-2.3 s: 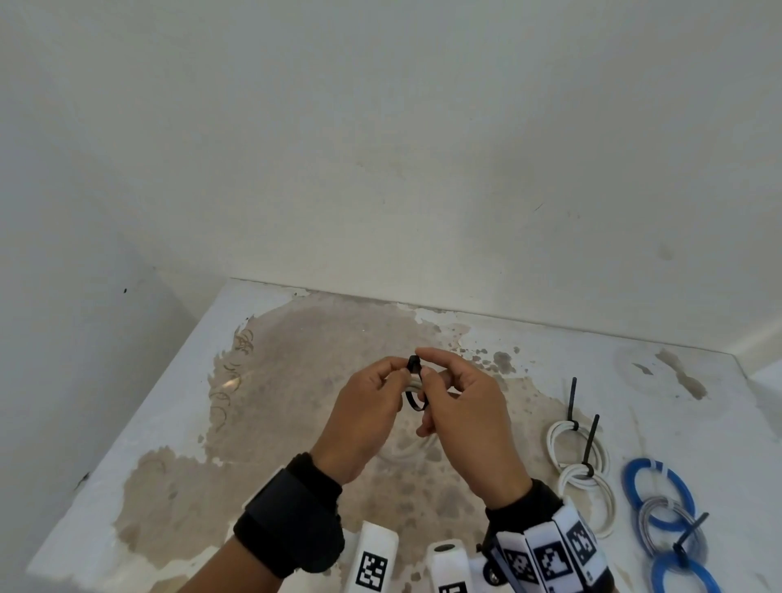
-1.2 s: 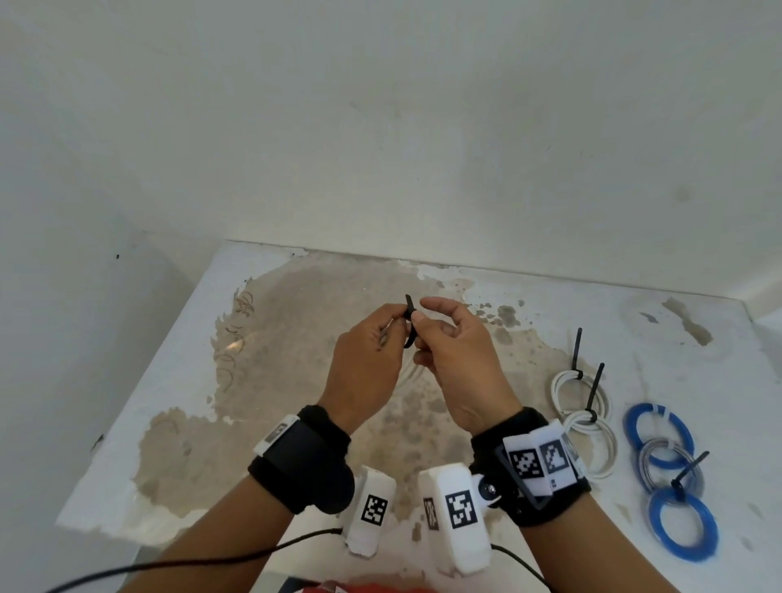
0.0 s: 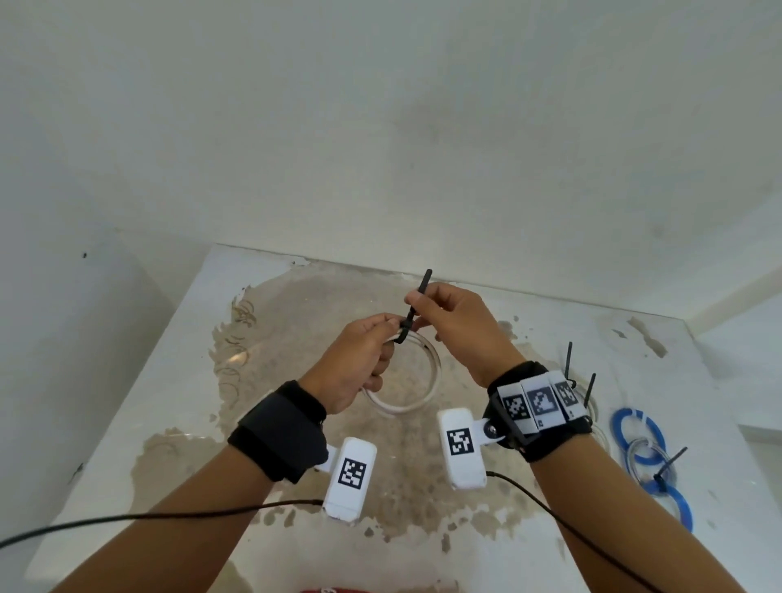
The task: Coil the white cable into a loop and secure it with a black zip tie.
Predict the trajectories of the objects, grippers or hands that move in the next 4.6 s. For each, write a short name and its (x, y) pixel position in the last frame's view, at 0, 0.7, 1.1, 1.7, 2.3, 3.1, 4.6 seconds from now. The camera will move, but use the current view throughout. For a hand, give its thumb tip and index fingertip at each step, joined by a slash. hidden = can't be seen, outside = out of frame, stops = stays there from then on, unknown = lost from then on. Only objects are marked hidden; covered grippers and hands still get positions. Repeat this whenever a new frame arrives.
coiled white cable: (403, 373) (405, 375) (402, 384) (405, 370) (398, 359) (395, 339) (404, 357)
black zip tie: (415, 306) (424, 305) (422, 311) (428, 290) (433, 276) (412, 280) (431, 274)
left hand: (395, 321)/(419, 330) (407, 318)/(412, 333) (402, 327)/(404, 342) (424, 316)/(411, 334) (426, 308)/(416, 321) (369, 300)/(383, 319) (423, 304)/(424, 318)
right hand: (412, 292)/(411, 307) (427, 286)/(426, 302) (423, 291)/(421, 306) (429, 275)/(428, 296) (433, 261)/(429, 279) (415, 339)/(406, 330) (429, 272)/(425, 282)

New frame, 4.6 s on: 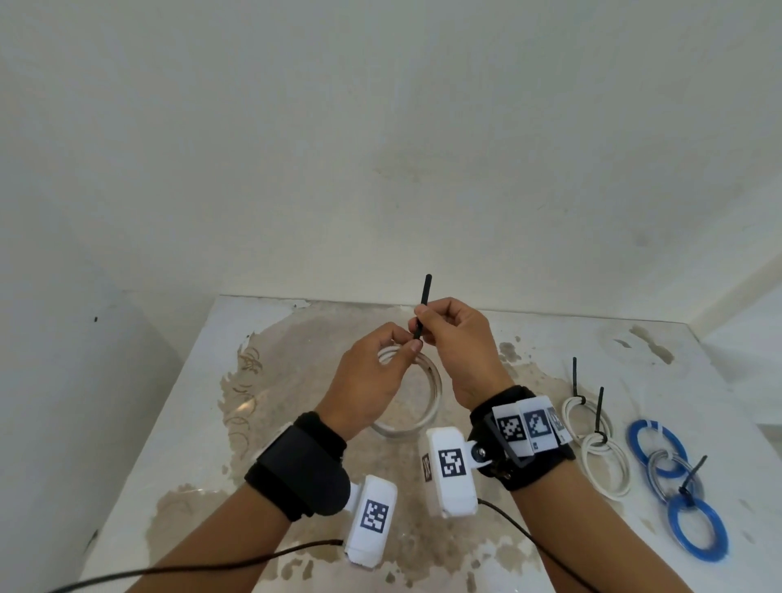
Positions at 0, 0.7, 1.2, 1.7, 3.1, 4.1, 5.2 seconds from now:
coiled white cable: (404, 391) (389, 392) (386, 392) (400, 392) (613, 499) stops
black zip tie: (424, 307) (391, 311) (388, 324) (391, 317) (615, 450) stops
left hand: (417, 339)/(419, 352) (390, 335)/(394, 345) (367, 338)/(384, 344) (394, 337)/(402, 337) (457, 534)/(449, 479) outside outside
right hand: (420, 307)/(417, 317) (411, 354)/(397, 368) (410, 377)/(396, 379) (428, 388)/(406, 389) (621, 556)/(617, 532) (628, 537)/(609, 518) (628, 558)/(616, 529)

